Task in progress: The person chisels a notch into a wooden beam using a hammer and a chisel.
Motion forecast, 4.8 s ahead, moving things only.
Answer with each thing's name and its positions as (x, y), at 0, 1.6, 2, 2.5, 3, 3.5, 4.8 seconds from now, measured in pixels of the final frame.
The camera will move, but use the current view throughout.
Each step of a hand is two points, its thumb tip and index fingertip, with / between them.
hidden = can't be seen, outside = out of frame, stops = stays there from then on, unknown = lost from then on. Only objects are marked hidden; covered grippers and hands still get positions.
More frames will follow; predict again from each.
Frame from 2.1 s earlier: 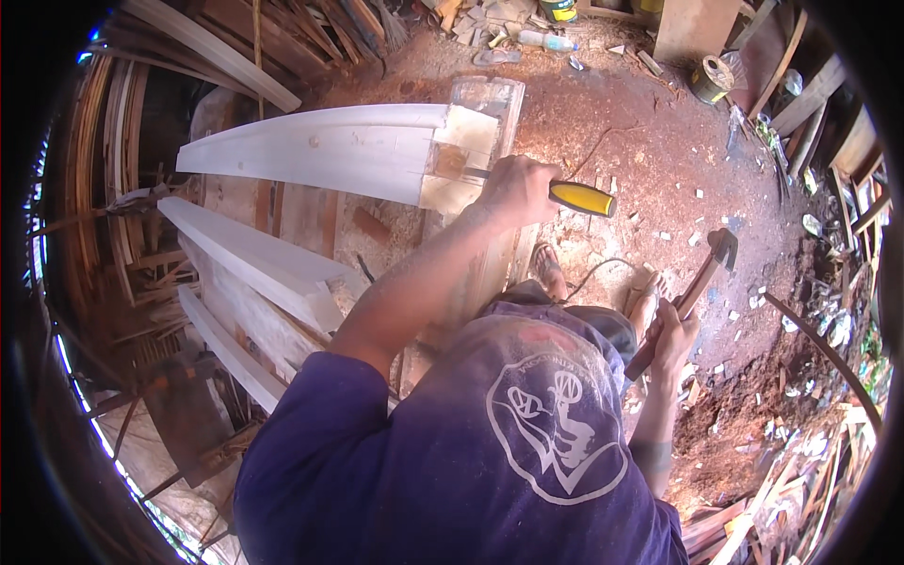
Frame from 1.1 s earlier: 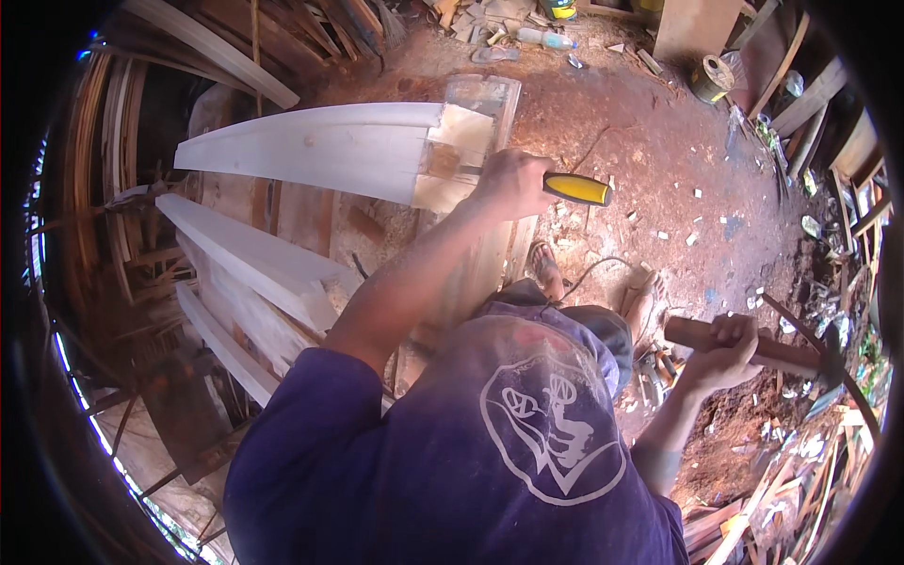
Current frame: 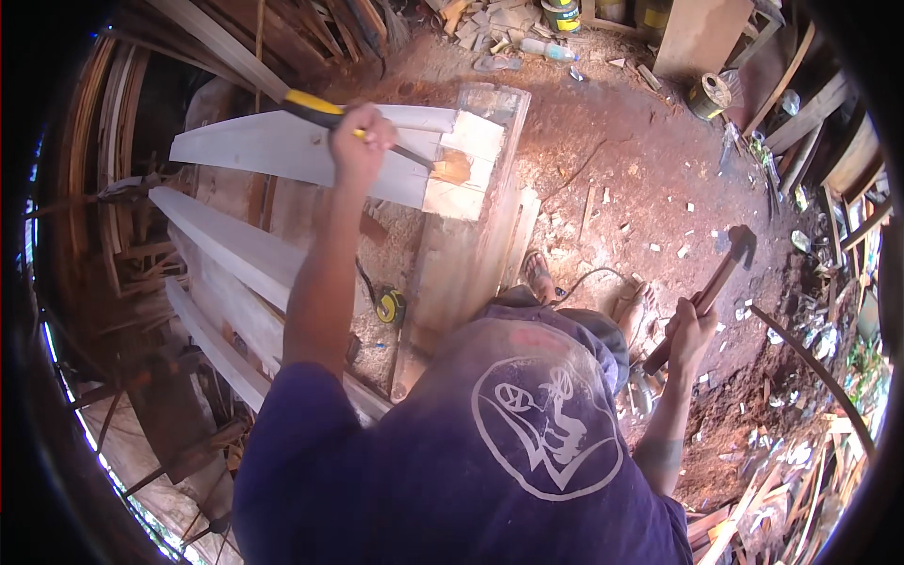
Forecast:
chisel with yellow and black handle: (347, 121) (552, 187) (554, 188) (551, 189) (542, 182) (442, 149) (405, 152)
claw hammer with wooden handle: (709, 292) (753, 335) (740, 320) (730, 311) (709, 296) (707, 281) (494, 109)
left hand: (393, 116)/(376, 130) (550, 195)/(553, 184) (548, 198)/(548, 187) (540, 197)/(542, 188) (533, 191)/(535, 184) (460, 153)/(455, 158) (436, 152)/(422, 165)
right hand: (682, 295)/(686, 303) (732, 307)/(726, 313) (708, 300)/(702, 312) (695, 286)/(687, 293) (675, 284)/(669, 290) (679, 292)/(682, 299) (529, 127)/(527, 91)

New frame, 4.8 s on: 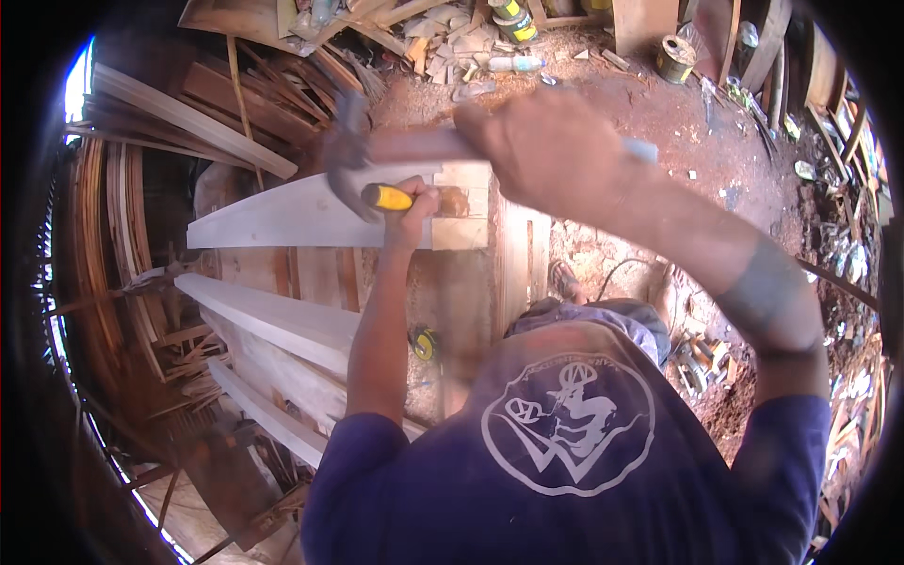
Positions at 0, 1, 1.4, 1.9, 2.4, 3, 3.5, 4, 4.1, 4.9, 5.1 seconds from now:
chisel with yellow and black handle: (404, 199) (403, 172) (446, 178) (392, 203) (406, 194) (350, 224) (392, 211) (403, 200) (398, 206) (420, 190) (421, 187)
claw hammer with wooden handle: (459, 144) (680, 185) (703, 188) (647, 184) (450, 178) (632, 166) (606, 177) (500, 180) (419, 192) (609, 202) (617, 210)
left hand: (432, 193)/(422, 207) (432, 151)/(424, 168) (470, 162)/(458, 180) (412, 172)/(407, 196) (428, 172)/(420, 193) (333, 198)/(339, 218) (399, 179)/(400, 201) (418, 172)/(416, 188) (420, 171)/(416, 186) (438, 173)/(431, 186) (440, 170)/(434, 183)
right hand: (492, 151)/(482, 120) (672, 221)/(678, 219) (686, 220)/(691, 224) (653, 218)/(656, 209) (509, 186)/(496, 169) (630, 200)/(636, 187) (611, 213)/(620, 201) (551, 215)/(552, 199) (510, 218)/(501, 188) (633, 234)/(627, 220) (635, 237)/(628, 222)

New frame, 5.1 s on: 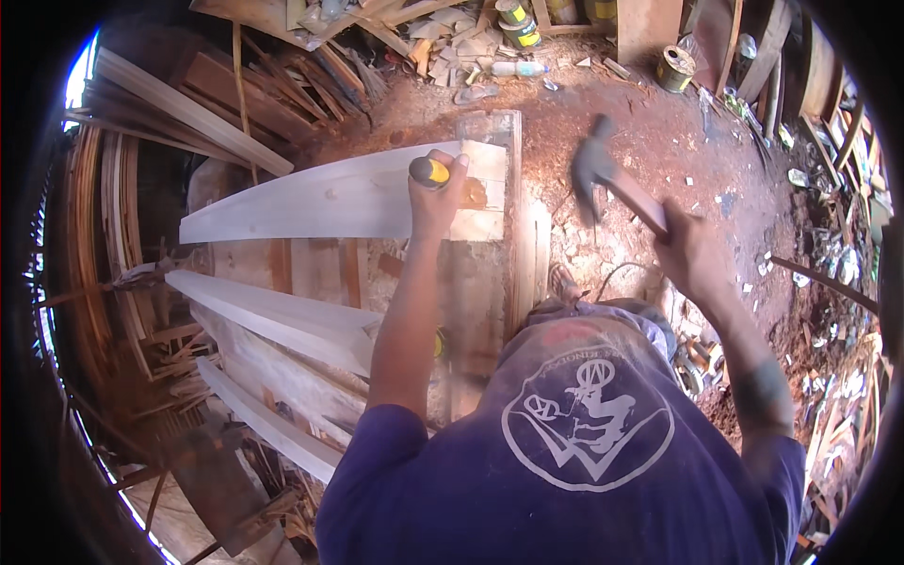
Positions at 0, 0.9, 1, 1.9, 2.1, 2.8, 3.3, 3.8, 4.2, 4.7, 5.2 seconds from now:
chisel with yellow and black handle: (441, 175) (427, 171) (436, 163) (555, 177) (555, 193) (556, 241) (446, 173) (572, 238) (558, 218) (554, 221) (549, 188)
claw hammer with wooden handle: (638, 202) (522, 166) (553, 154) (694, 245) (715, 247) (714, 276) (699, 270) (704, 285) (699, 290) (691, 285) (715, 260)
left hand: (461, 159)/(453, 171) (454, 158)/(452, 167) (460, 156)/(455, 168) (567, 184)/(560, 185) (735, 203)/(727, 182) (571, 242)/(562, 244) (463, 159)/(457, 179) (578, 246)/(574, 236) (566, 224)/(569, 209) (559, 228)/(569, 209) (564, 191)/(562, 180)
right hand: (656, 228)/(649, 214) (566, 186)/(556, 167) (592, 183)/(581, 161) (681, 268)/(686, 266) (699, 271)/(708, 270) (697, 287)/(704, 290) (685, 284)/(688, 287) (690, 297)/(694, 302) (682, 305)/(686, 312) (676, 297)/(680, 304) (695, 274)/(700, 278)

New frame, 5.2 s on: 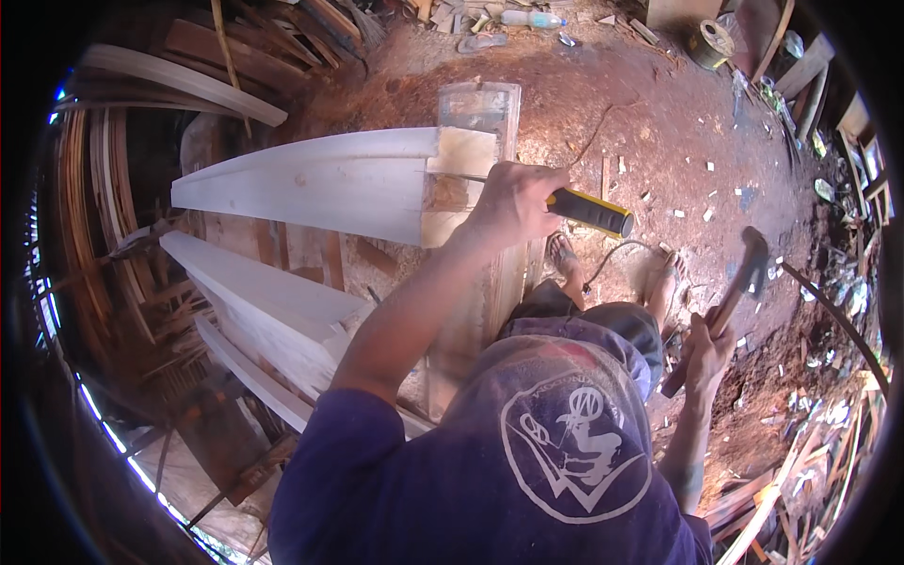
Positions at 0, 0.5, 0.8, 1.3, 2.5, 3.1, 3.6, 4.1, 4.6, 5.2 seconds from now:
chisel with yellow and black handle: (545, 199) (554, 185) (558, 180) (555, 188) (559, 186) (560, 184) (550, 187) (513, 241) (516, 223) (514, 191)
claw hammer with wooden handle: (725, 307) (744, 287) (656, 249) (656, 253) (682, 319) (616, 273) (719, 305) (723, 299) (709, 302) (628, 268)
left hand: (563, 204)/(562, 191) (564, 196)/(565, 178) (574, 191)/(569, 176) (565, 199)/(571, 185) (557, 197)/(558, 187) (552, 189)/(556, 189) (551, 200)/(555, 188) (525, 245)/(513, 245) (528, 234)/(519, 232) (536, 200)/(522, 198)
right hand: (698, 316)/(703, 320) (708, 288)/(709, 292) (649, 273)/(656, 280) (648, 281)/(654, 292) (674, 295)/(672, 308) (617, 292)/(619, 302) (707, 289)/(709, 303) (706, 289)/(712, 303) (691, 297)/(701, 308) (621, 311)/(627, 312)

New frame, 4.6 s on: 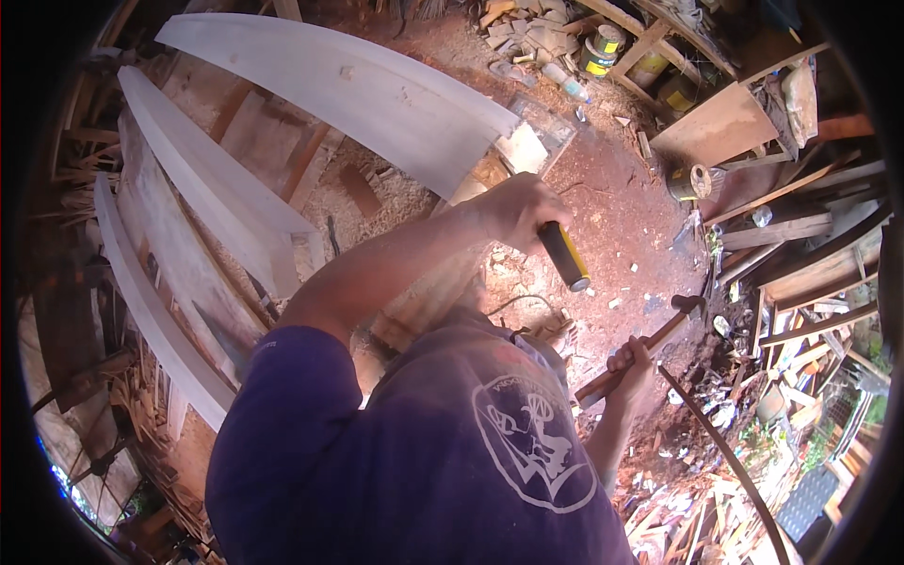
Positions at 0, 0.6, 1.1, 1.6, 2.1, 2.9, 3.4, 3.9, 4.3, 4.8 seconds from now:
chisel with yellow and black handle: (545, 226) (553, 202) (565, 215) (566, 178) (545, 208) (475, 140) (450, 123) (459, 213) (464, 200) (444, 176)
claw hammer with wooden handle: (646, 347) (605, 299) (628, 320) (614, 276) (641, 345) (641, 175) (593, 144) (680, 240) (662, 250) (579, 208)
left hand: (548, 239)/(546, 234) (564, 218)/(558, 210) (556, 227)/(557, 218) (574, 193)/(576, 193) (572, 211)/(552, 210) (496, 115)/(492, 130) (479, 117)/(470, 112) (490, 185)/(485, 190) (495, 175)/(485, 181) (481, 150)/(474, 150)
right hand: (632, 341)/(639, 350) (589, 329)/(590, 333) (597, 322)/(601, 329) (596, 306)/(601, 311) (623, 349)/(627, 357) (656, 243)/(680, 217) (637, 224)/(650, 176) (673, 281)/(677, 264) (657, 289)/(663, 278) (630, 263)/(634, 236)

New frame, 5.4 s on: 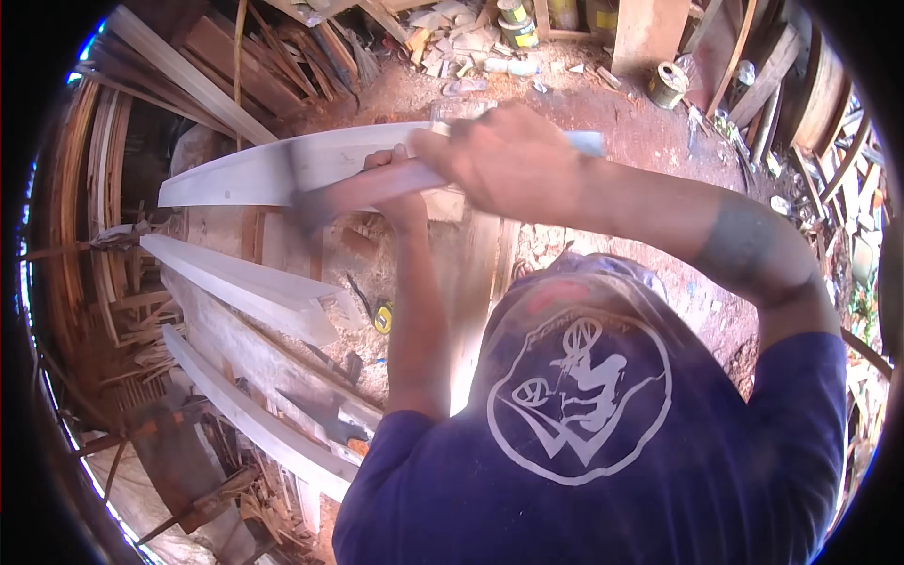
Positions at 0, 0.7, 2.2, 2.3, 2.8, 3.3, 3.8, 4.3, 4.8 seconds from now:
chisel with yellow and black handle: hidden hidden (382, 173) (395, 182) (385, 174) (379, 165) (434, 193) (494, 227) (488, 206)
claw hammer with wooden handle: (412, 177) (390, 158) (638, 125) (642, 130) (551, 124) (362, 132) (434, 135) (662, 183) (663, 219)
left hand: (402, 157)/(396, 151) (402, 140)/(386, 137) (405, 146)/(404, 160) (403, 149)/(403, 165) (404, 147)/(402, 161) (395, 139)/(378, 130) (406, 124)/(409, 127) (513, 228)/(498, 227) (491, 214)/(489, 208)
right hand: (451, 168)/(434, 146) (450, 154)/(425, 125) (627, 157)/(638, 160) (633, 162)/(642, 166) (583, 153)/(584, 138) (443, 142)/(433, 114) (473, 140)/(463, 121) (646, 212)/(655, 215) (645, 238)/(652, 244)

